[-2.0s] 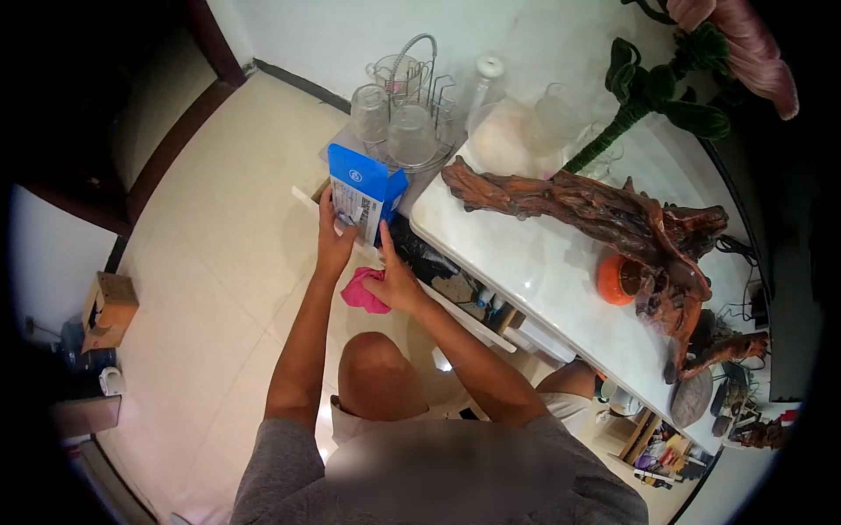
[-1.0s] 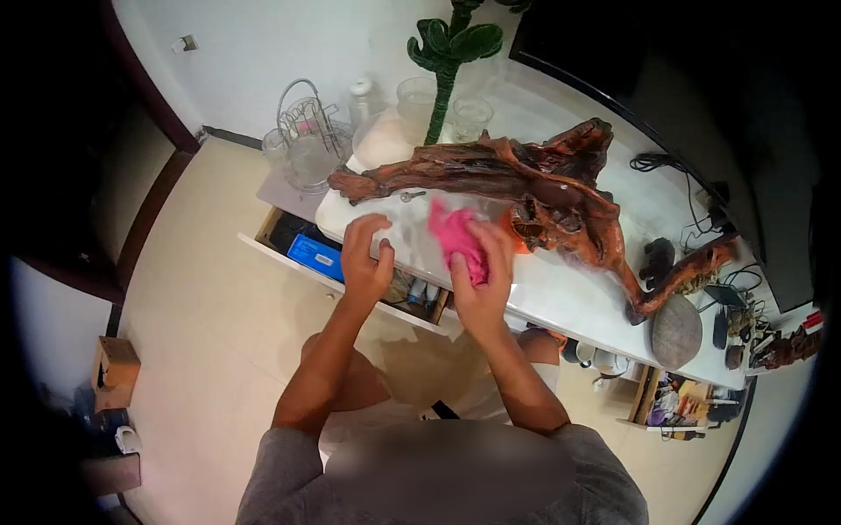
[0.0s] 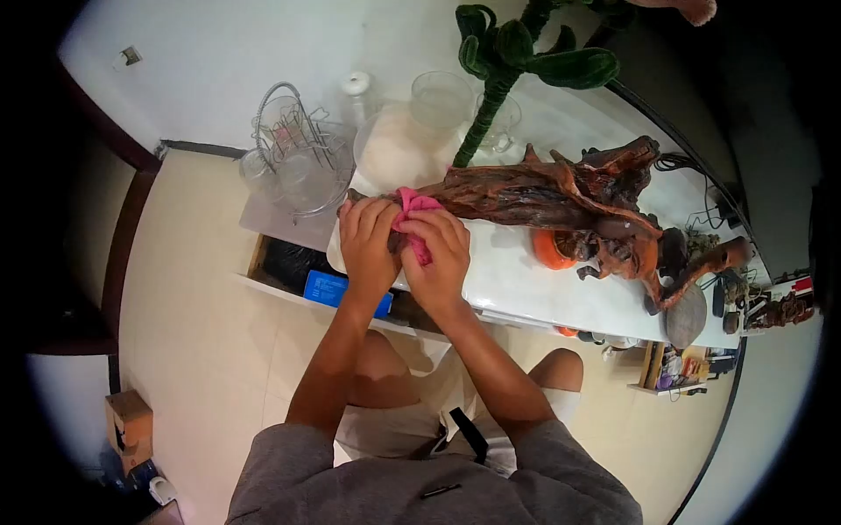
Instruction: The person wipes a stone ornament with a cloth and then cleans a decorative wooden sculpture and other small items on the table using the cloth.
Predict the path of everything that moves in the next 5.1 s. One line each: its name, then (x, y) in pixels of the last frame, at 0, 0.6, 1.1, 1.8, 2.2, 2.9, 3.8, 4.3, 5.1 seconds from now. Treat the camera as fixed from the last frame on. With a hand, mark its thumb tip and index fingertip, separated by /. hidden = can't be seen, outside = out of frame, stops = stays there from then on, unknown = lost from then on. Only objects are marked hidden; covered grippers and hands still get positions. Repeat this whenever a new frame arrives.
pink cloth: (415, 217) (430, 219) (457, 251) (388, 219) (340, 226) (412, 191) (440, 204) (495, 204) (463, 180)
left hand: (403, 234)/(399, 208) (401, 237)/(398, 206) (404, 255)/(387, 219) (412, 225)/(389, 203) (342, 229)/(318, 210) (412, 206)/(415, 174) (442, 214)/(449, 185) (490, 221)/(504, 186) (467, 197)/(464, 156)
right hand: (409, 246)/(406, 226) (412, 241)/(410, 223) (457, 261)/(467, 244) (458, 283)/(458, 269) (457, 285)/(456, 277) (441, 285)/(444, 276) (438, 283)/(443, 274) (429, 286)/(435, 273) (433, 288)/(438, 274)

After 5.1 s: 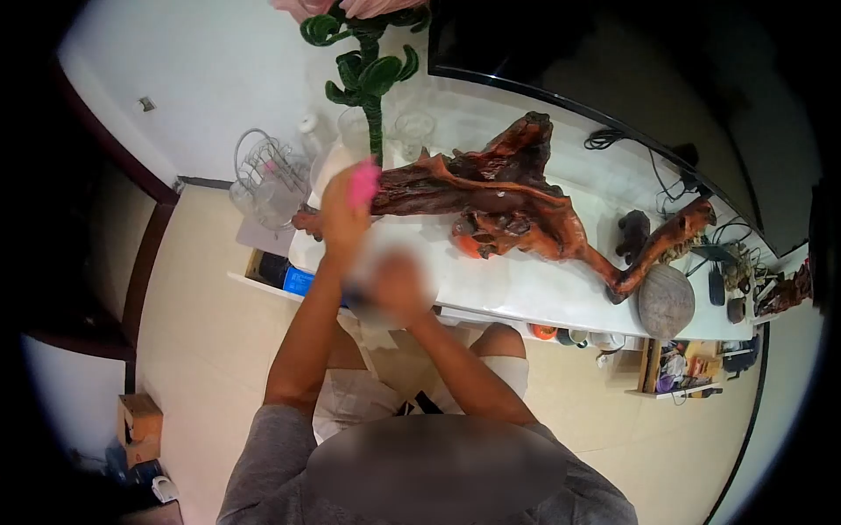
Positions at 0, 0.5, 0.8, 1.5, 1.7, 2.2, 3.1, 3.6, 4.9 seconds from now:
pink cloth: (363, 182) (367, 181) (412, 185) (412, 230) (410, 231) (365, 191) (371, 195) (371, 243) (531, 203)
left hand: (369, 196)/(360, 165) (367, 191)/(366, 163) (410, 202)/(415, 167) (402, 251)/(409, 226) (392, 250)/(401, 215) (383, 209)/(367, 176) (388, 213)/(367, 177) (390, 218)/(370, 178) (490, 215)/(487, 183)
right hand: (372, 280)/(376, 268) (375, 279)/(379, 268) (367, 284)/(369, 269) (398, 252)/(392, 228) (388, 254)/(395, 225) (384, 199)/(372, 171) (384, 200)/(370, 175) (384, 255)/(375, 233) (524, 221)/(529, 208)

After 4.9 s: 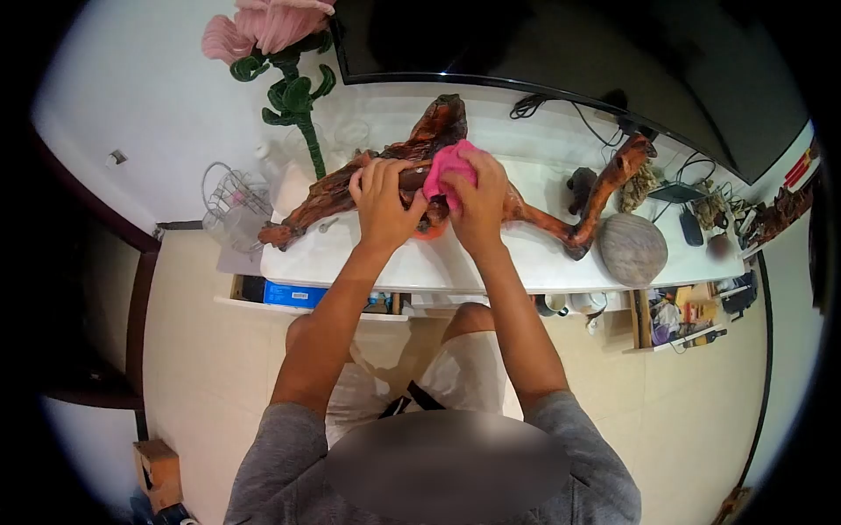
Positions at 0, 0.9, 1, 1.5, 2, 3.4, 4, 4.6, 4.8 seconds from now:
pink cloth: (449, 173) (476, 199) (461, 208) (466, 257) (469, 257) (440, 257) (427, 259) (398, 269) (406, 263)
round orange jar: (428, 227) (428, 227) (428, 227) (428, 227) (421, 234) (403, 254) (407, 254) (372, 252) (371, 250)
ribbed golden-brown jar lid: hidden hidden hidden (422, 216) (417, 223) (402, 248) (406, 247) (333, 235) (328, 257)
left hand: (419, 193)/(408, 165) (417, 192)/(406, 164) (418, 192)/(407, 166) (410, 249)/(394, 228) (433, 252)/(408, 212) (417, 259)/(404, 231) (416, 252)/(408, 233) (333, 238)/(327, 218) (320, 262)/(320, 240)
right hand: (449, 191)/(447, 177) (471, 218)/(471, 202) (466, 227)/(465, 214) (471, 265)/(471, 251) (475, 265)/(474, 250) (441, 262)/(442, 251) (424, 261)/(421, 234) (396, 271)/(397, 245) (412, 271)/(416, 245)

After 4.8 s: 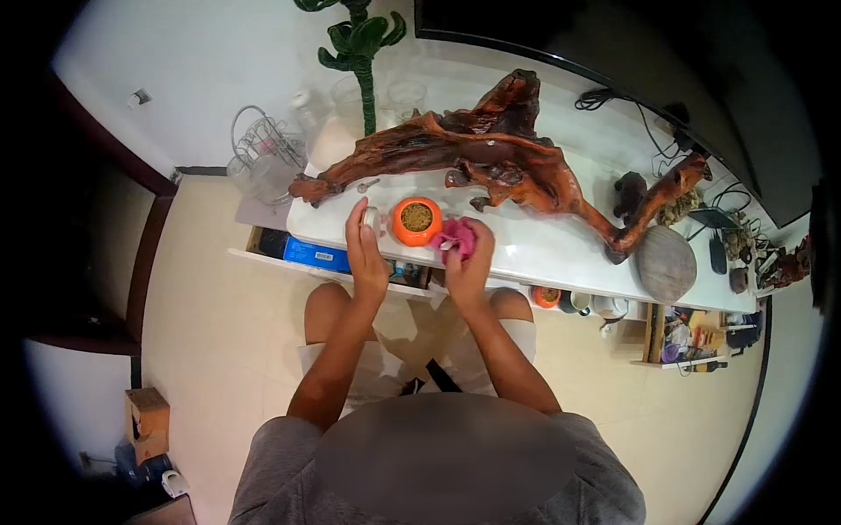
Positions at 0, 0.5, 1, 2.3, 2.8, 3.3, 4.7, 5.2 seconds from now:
pink cloth: (453, 239) (402, 257) (433, 236) (410, 260) (428, 261) (415, 285) (470, 240) (469, 241)
ribbed golden-brown jar lid: (372, 220) (388, 252) (384, 247) hidden (409, 276) (406, 259) (419, 216) (418, 215)
left hand: (362, 225)/(362, 201) (375, 246)/(396, 224) (361, 232)/(394, 221) (399, 241)/(418, 229) (397, 243)/(427, 230) (388, 245)/(411, 238) (415, 196)/(419, 195) (437, 215)/(438, 203)
right hand: (457, 248)/(467, 221) (405, 268)/(400, 245) (439, 243)/(436, 216) (420, 272)/(419, 241) (434, 262)/(436, 234) (424, 290)/(417, 267) (480, 244)/(481, 223) (476, 245)/(479, 224)

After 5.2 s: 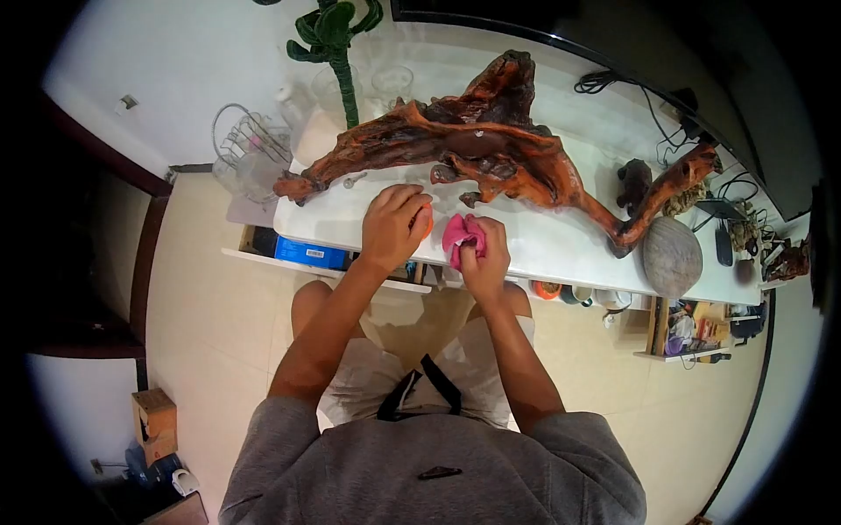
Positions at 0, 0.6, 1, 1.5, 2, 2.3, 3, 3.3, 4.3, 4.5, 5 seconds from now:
pink cloth: (461, 238) (442, 217) (432, 205) (436, 204) (430, 203) (434, 209) (437, 221) (446, 220) (435, 207) (432, 218) (429, 195)
left hand: (426, 212)/(427, 199) (422, 237)/(396, 190) (420, 245)/(408, 195) (412, 243)/(405, 194) (422, 241)/(399, 192) (419, 245)/(399, 192) (421, 240)/(391, 197) (420, 244)/(391, 190) stops
right hand: (469, 242)/(472, 220) (445, 215)/(449, 201) (430, 197)/(430, 195) (443, 188)/(444, 183) (437, 203)/(436, 189) (435, 200)/(434, 191) (440, 228)/(442, 206) (454, 221)/(453, 204) (437, 205)/(435, 190) (437, 212)/(436, 200) (432, 190)/(434, 178)

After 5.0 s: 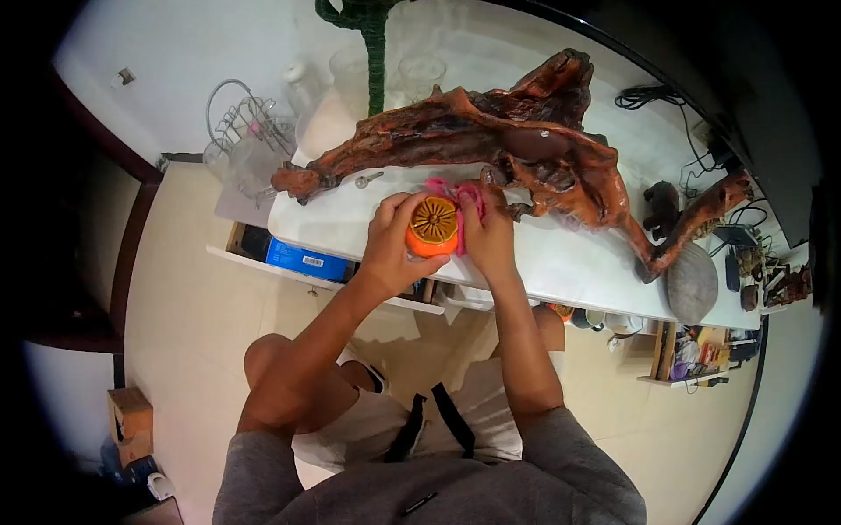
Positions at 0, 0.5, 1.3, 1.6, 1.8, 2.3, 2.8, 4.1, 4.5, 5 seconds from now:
pink cloth: (461, 202) (460, 214) (457, 208) (461, 220) (459, 204) (460, 198) (459, 202) (476, 215) (487, 222) (437, 218)
left hand: (439, 259)/(421, 193) (452, 266)/(430, 194) (444, 261)/(437, 192) (441, 256)/(432, 190) (440, 258)/(433, 189) (451, 260)/(424, 186) (446, 250)/(422, 179) (448, 257)/(426, 183) (460, 258)/(435, 189) (446, 258)/(420, 186)
right hand: (466, 197)/(468, 183) (465, 213)/(463, 204) (459, 221)/(469, 189) (468, 228)/(471, 204) (465, 206)/(466, 184) (472, 207)/(468, 189) (469, 202)/(464, 184) (487, 216)/(485, 206) (498, 223)/(496, 210) (440, 253)/(431, 225)

